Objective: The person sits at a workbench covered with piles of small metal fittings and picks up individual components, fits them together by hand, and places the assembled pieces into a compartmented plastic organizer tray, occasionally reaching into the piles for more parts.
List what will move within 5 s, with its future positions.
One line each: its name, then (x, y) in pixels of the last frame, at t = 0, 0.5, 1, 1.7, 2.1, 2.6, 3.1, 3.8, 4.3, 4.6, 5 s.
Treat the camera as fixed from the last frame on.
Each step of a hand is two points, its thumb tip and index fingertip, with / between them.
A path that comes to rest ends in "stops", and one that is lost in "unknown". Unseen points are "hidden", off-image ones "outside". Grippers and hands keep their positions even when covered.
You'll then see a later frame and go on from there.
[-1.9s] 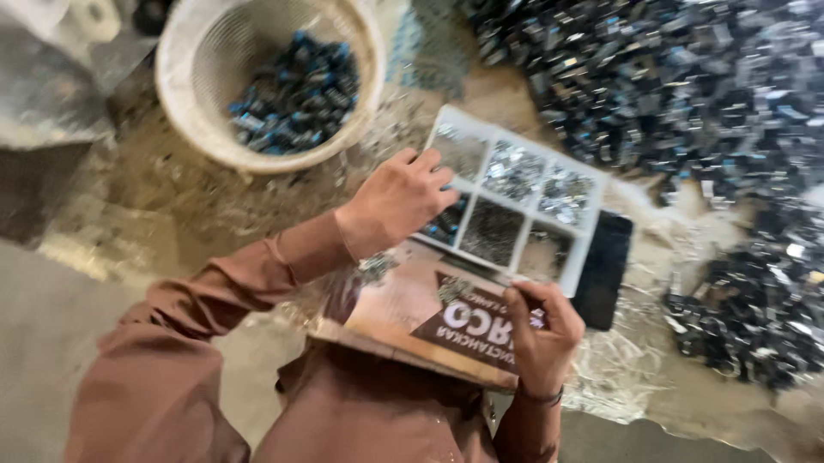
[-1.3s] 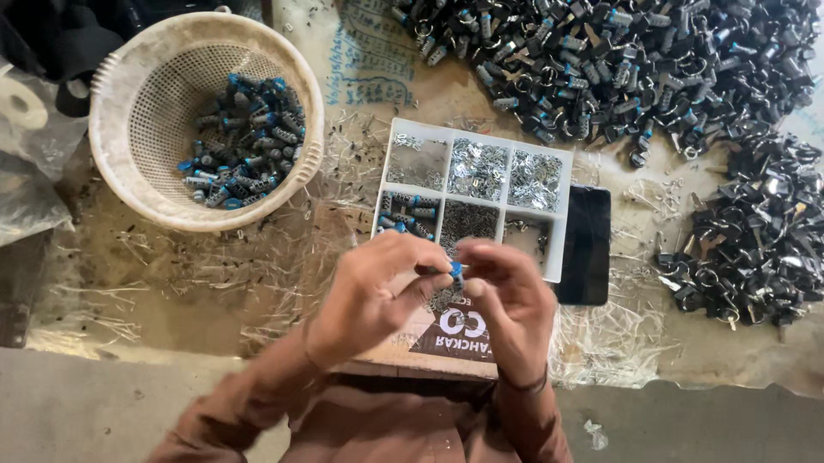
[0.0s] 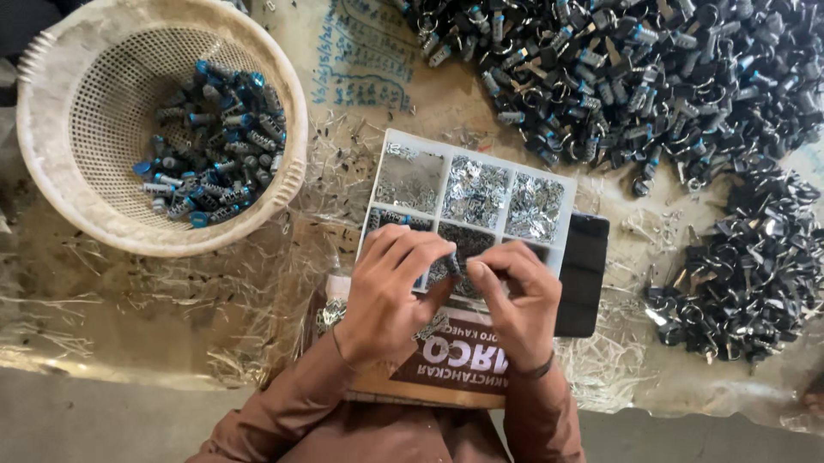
left hand: (447, 279)/(448, 244) (448, 279)/(458, 250) (452, 284)/(461, 255) (451, 285)/(462, 259) (445, 275)/(447, 242) stops
right hand: (472, 261)/(476, 256) (463, 268)/(466, 260) (472, 272)/(470, 271) (468, 277)/(472, 273) (468, 235)/(474, 232) (469, 267)/(465, 260) (467, 253)/(473, 239) (469, 266)/(466, 266) (461, 249)/(468, 238) (473, 260)/(474, 255) (478, 243)/(475, 237)

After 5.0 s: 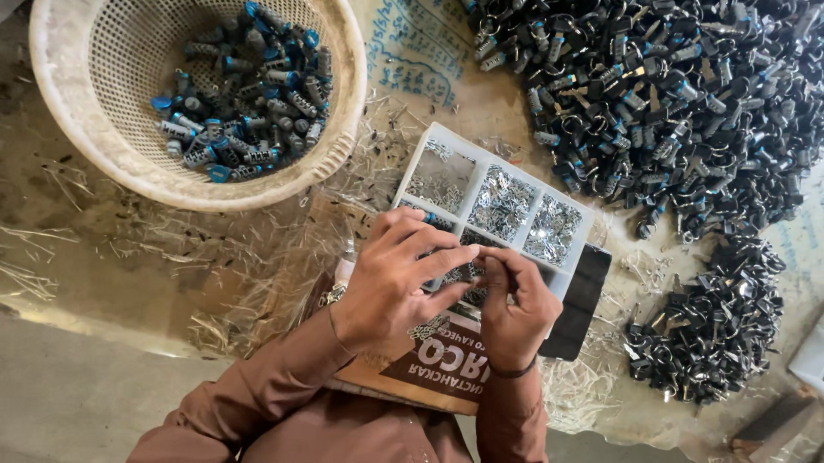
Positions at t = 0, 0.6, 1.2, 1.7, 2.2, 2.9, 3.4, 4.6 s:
right hand: (493, 256)/(491, 250) (488, 269)/(482, 271) (475, 275)/(478, 268) (503, 256)/(509, 254) (487, 264)/(492, 257) (478, 274)/(482, 267) (482, 276)/(481, 275) (491, 278)/(493, 266)

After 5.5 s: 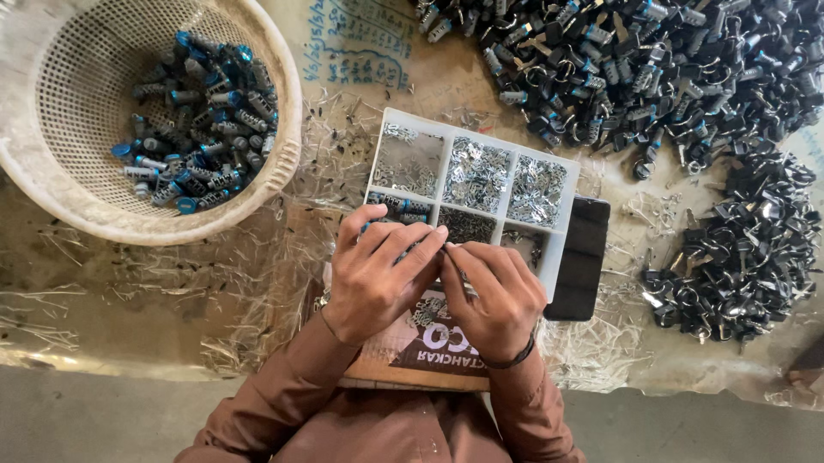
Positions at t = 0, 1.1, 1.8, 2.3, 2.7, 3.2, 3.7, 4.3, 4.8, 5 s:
grey lock cylinder with blue cap: hidden (444, 262) (437, 299) (436, 286) (439, 296) (492, 395) (492, 398) (444, 362) (296, 347) (300, 351)
black-headed keys on a ring: hidden hidden hidden (663, 287) (644, 370) (605, 352) (598, 340) stops
left hand: (433, 259)/(442, 229) (435, 267)/(441, 244) (440, 312)/(433, 276) (443, 297)/(430, 264) (448, 313)/(431, 278) (485, 405)/(494, 383) (486, 408)/(497, 384) (446, 376)/(437, 343) (313, 355)/(275, 328) (310, 361)/(276, 335)
right hand: (448, 256)/(454, 247) (450, 269)/(454, 258) (488, 305)/(490, 288) (660, 285)/(658, 286) (666, 377)/(654, 360) (590, 325)/(601, 324) (506, 374)/(540, 362) (458, 397)/(524, 352) (357, 385)/(357, 345) (343, 388)/(359, 324)

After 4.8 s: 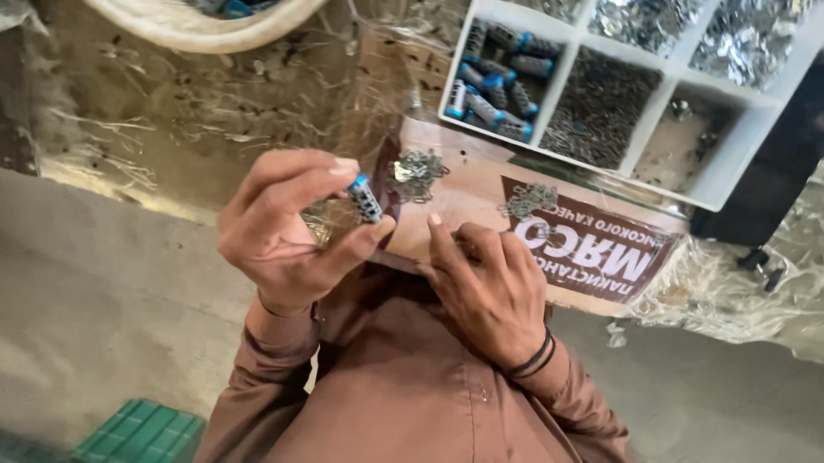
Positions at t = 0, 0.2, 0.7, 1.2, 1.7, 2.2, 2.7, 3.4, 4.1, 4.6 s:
grey lock cylinder with blue cap: (366, 199) (370, 207) (502, 281) (531, 298) (544, 316) (555, 302) (564, 313) (560, 308) (572, 327) (579, 326)
left hand: (384, 213)/(341, 170) (381, 222)/(343, 181) (493, 299)/(503, 259) (516, 312)/(538, 278) (527, 327)/(555, 297) (542, 315)/(567, 282) (545, 323)/(574, 293) (540, 316)/(578, 290) (549, 336)/(585, 302) (562, 333)/(594, 309)
right hand: (429, 267)/(436, 221) (413, 268)/(441, 198) (547, 278)/(560, 278) (541, 290)/(559, 293) (554, 308)/(570, 294) (541, 307)/(624, 276) (582, 315)/(607, 321) (571, 310)/(590, 321) (702, 282)/(735, 284) (723, 364)/(754, 348)

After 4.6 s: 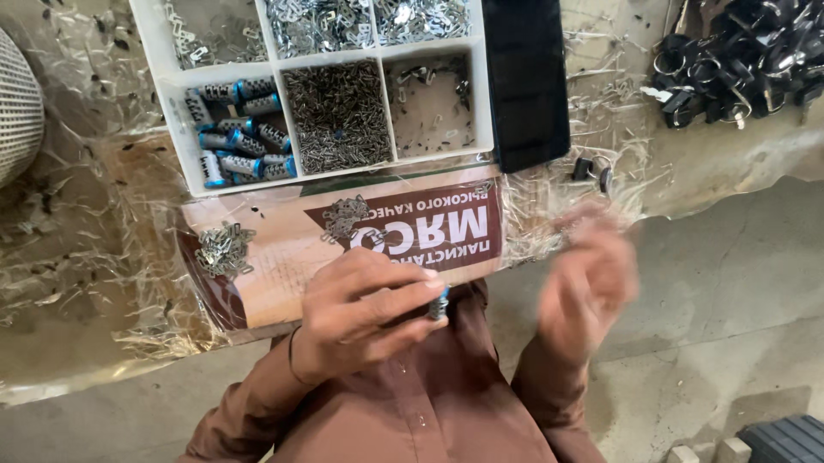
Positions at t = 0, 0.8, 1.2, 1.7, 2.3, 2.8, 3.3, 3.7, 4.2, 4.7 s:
grey lock cylinder with blue cap: (438, 305) (316, 306) (391, 315) (394, 314) (376, 308) (378, 307) (394, 310) (397, 307) (397, 308) (403, 301)
left hand: (434, 316)/(436, 285) (335, 319)/(294, 285) (394, 335)/(379, 297) (394, 334)/(381, 293) (378, 328)/(361, 289) (378, 323)/(366, 289) (395, 330)/(381, 289) (394, 323)/(385, 286) (397, 324)/(388, 286) (404, 318)/(397, 280)
right hand: (570, 272)/(589, 245) (398, 297)/(417, 241) (442, 294)/(448, 285) (418, 302)/(430, 304) (413, 288)/(415, 257) (411, 313)/(415, 311) (428, 299)/(428, 301) (418, 297)/(428, 303) (444, 255)/(484, 211) (441, 287)/(459, 259)

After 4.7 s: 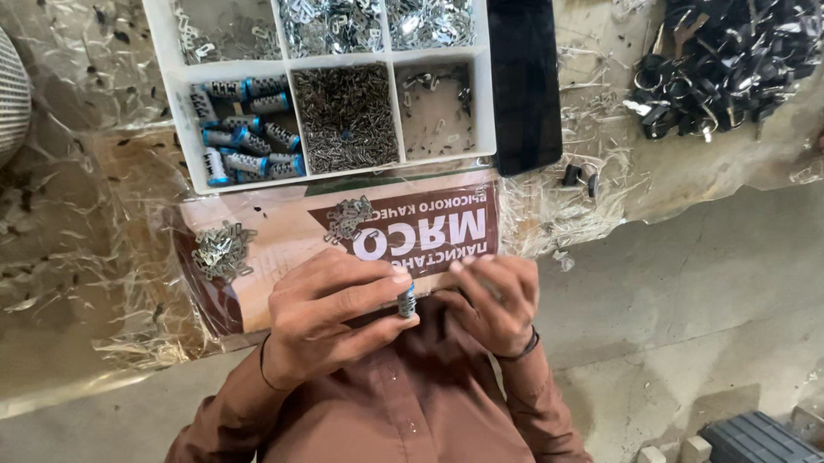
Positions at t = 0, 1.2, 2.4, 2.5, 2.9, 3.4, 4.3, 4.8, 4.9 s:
grey lock cylinder with blue cap: (407, 301) (421, 305) (420, 300) (421, 297) (408, 288) (329, 211) (311, 202) stops
left hand: (407, 318)/(402, 280) (419, 320)/(419, 284) (413, 315)/(421, 283) (413, 309)/(421, 279) (409, 300)/(405, 271) (343, 232)/(299, 190) (334, 209)/(291, 169) stops
right hand: (435, 289)/(455, 261) (454, 301)/(469, 301) (440, 302)/(450, 292) (442, 302)/(452, 292) (459, 276)/(474, 271) (353, 143)/(361, 120) (345, 74)/(354, 70) (355, 197)/(355, 183) (357, 198)/(353, 182)

